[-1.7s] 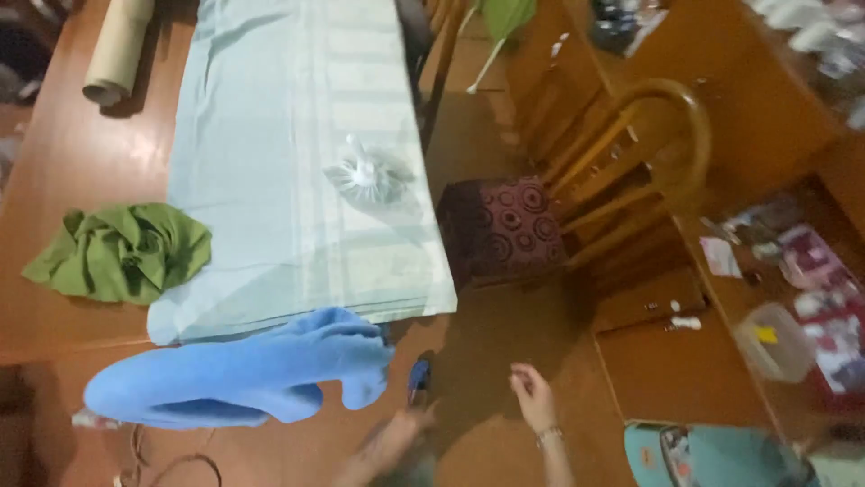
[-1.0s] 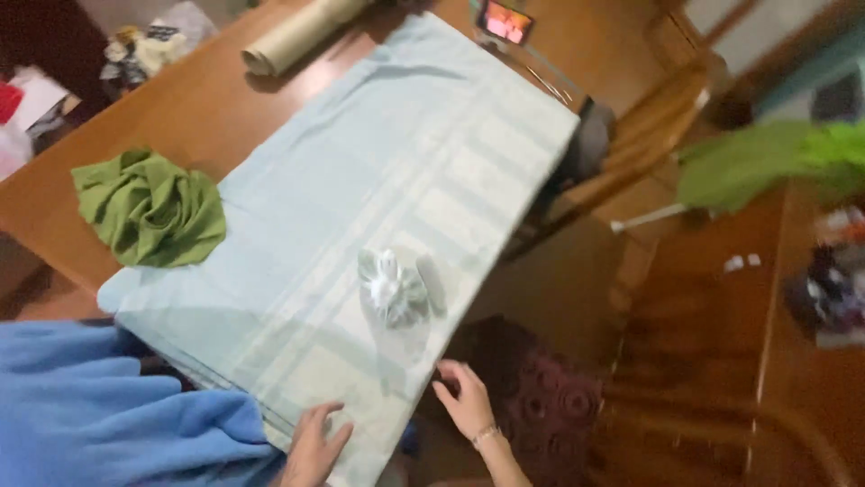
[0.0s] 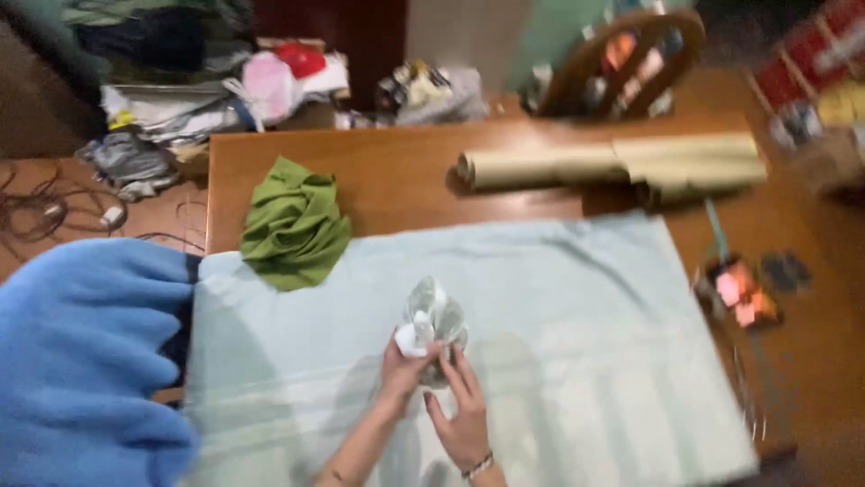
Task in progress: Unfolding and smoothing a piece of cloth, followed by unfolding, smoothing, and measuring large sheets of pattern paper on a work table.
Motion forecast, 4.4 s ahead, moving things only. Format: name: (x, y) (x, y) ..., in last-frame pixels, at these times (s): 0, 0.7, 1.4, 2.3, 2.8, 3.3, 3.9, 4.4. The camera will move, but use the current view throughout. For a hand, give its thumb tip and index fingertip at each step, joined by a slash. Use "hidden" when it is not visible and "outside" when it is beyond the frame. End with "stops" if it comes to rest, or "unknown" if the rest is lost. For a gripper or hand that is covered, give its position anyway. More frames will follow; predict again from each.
light blue striped cloth: (459, 372) (459, 372) (465, 400) (468, 367) (498, 374) (505, 399) (516, 426) (492, 356)
knotted white plastic bag: (432, 329) (419, 196) stops
small translucent plastic case: hidden (422, 458) (464, 243) (410, 266) (373, 281) stops
left hand: (441, 344)/(426, 327) (426, 287)/(397, 230) (465, 405)/(444, 393) (445, 258)/(442, 261) (314, 359)/(324, 333) (258, 442)/(251, 405) outside/(84, 475) (224, 302)/(189, 268)
right hand: (434, 390)/(441, 358) (443, 452)/(423, 439) (483, 253)/(472, 229) outside (692, 383)/(711, 359) (750, 357)/(749, 322) (790, 350)/(803, 339) (721, 217)/(714, 219)

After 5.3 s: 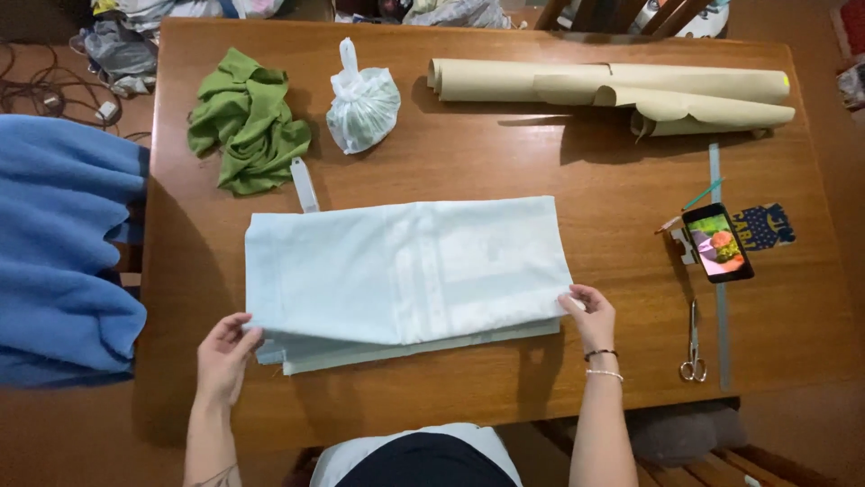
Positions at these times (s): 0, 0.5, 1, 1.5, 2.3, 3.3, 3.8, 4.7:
light blue striped cloth: (406, 277) (407, 288) (407, 289) (408, 293) (404, 297) (389, 323) (431, 318) (416, 324)
left hand: (258, 333)/(252, 319) (245, 308)/(269, 328) (226, 246)/(272, 268) (266, 236)/(254, 249) (262, 371)/(259, 351) (356, 373)/(349, 355) (392, 356)/(366, 315) (439, 349)/(410, 316)
right hand: (562, 298)/(570, 290) (550, 294)/(548, 287) (544, 212)/(555, 230) (561, 239)/(560, 242) (563, 348)/(562, 332) (447, 290)/(403, 287) (466, 326)/(472, 299) (466, 281)/(418, 279)

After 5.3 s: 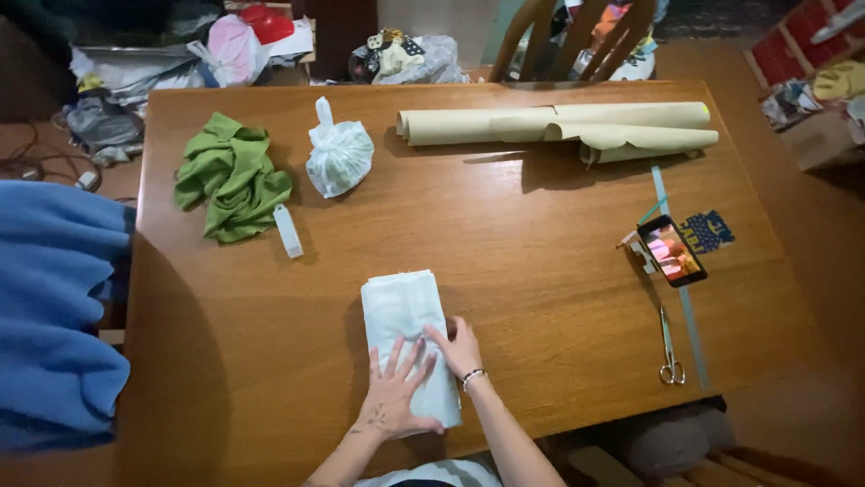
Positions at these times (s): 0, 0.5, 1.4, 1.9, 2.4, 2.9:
light blue striped cloth: (409, 346) (414, 359) (770, 350) (787, 302) stops
curled pattern paper piece with wavy edge: (632, 137) (632, 137) (632, 137) (632, 137) (606, 155) (561, 249)
short roll of pattern paper: (641, 153) (641, 153) (641, 153) (641, 153) (620, 169) (591, 191)
left hand: (446, 431)/(434, 352) (343, 344)/(347, 348) (587, 349)/(587, 350) (562, 330)/(564, 331) (546, 301)/(548, 300) (507, 283)/(495, 281)
right hand: (426, 327)/(444, 321) (429, 354)/(432, 343) (807, 360)/(775, 353) (609, 188)/(610, 168) (566, 207)/(568, 174) (568, 188)/(559, 183)

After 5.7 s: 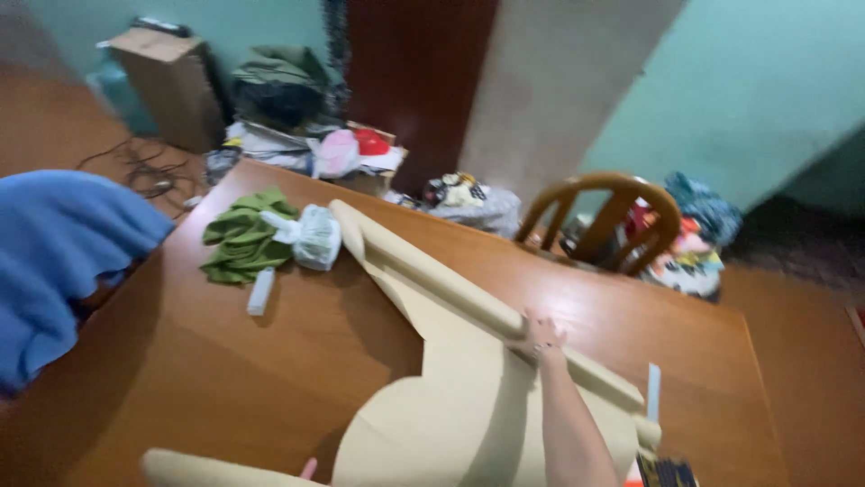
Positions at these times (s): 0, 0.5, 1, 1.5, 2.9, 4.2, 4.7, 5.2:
knotted white plastic bag: (314, 237) (314, 237) (314, 237) (314, 237) (329, 248) (644, 346) (706, 388) (706, 388)
small translucent plastic case: (261, 291) (261, 291) (261, 291) (261, 291) hidden outside outside outside
crumpled green fabric: (246, 237) (246, 237) (246, 237) (246, 237) (281, 247) (586, 335) (691, 333) (691, 333)
large roll of pattern paper: (473, 358) (481, 330) (446, 358) (390, 381) (415, 312) stops
right hand: (505, 345)/(527, 308) (519, 313)/(534, 311) (485, 404)/(478, 401) (397, 467)/(418, 428) (308, 323)/(305, 314) outside outside outside

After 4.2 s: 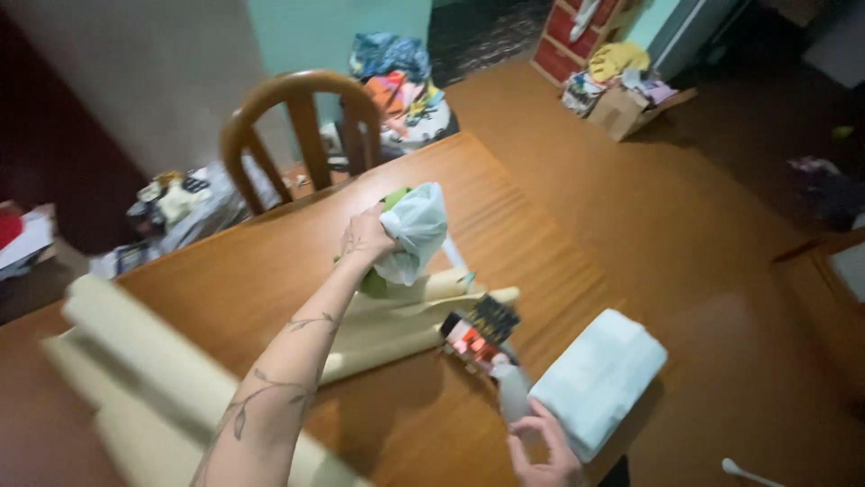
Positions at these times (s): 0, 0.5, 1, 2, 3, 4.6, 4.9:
knotted white plastic bag: (414, 233) (480, 218) stops
small translucent plastic case: (511, 390) (570, 306) (557, 308) stops
crumpled green fabric: (376, 257) (447, 181) stops
large roll of pattern paper: (169, 392) (169, 392) (169, 392) outside outside hidden hidden
smartphone on a decorated stand: (477, 345) (477, 345) (477, 345) (477, 345) (477, 345) (540, 249) (534, 245)
left hand: (406, 241)/(392, 214) (475, 237)/(461, 191) (284, 459)/(272, 443) outside outside unknown
right hand: (514, 433)/(512, 432) (569, 329)/(573, 327) (583, 328)/(586, 326) outside (421, 431)/(432, 420) (553, 226)/(562, 210) (538, 251)/(547, 241)

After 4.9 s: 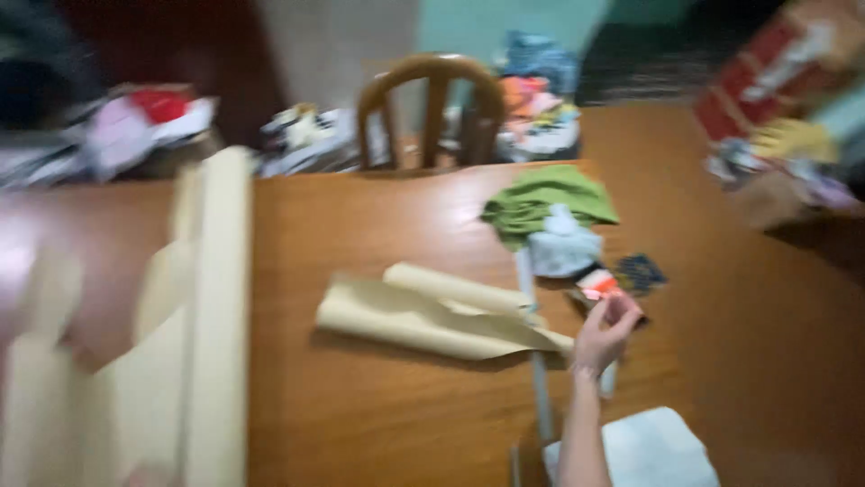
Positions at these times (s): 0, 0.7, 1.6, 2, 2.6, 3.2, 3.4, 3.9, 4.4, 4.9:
large roll of pattern paper: hidden (127, 424) (69, 448) (84, 455) (108, 453) (131, 438) (132, 432) (127, 447) (162, 440) (146, 430)
right hand: (605, 301)/(619, 295) (180, 483)/outside outside/(245, 472) outside/(290, 467) outside/(284, 474) outside/(349, 478) outside/(341, 469) outside outside outside/(378, 476)

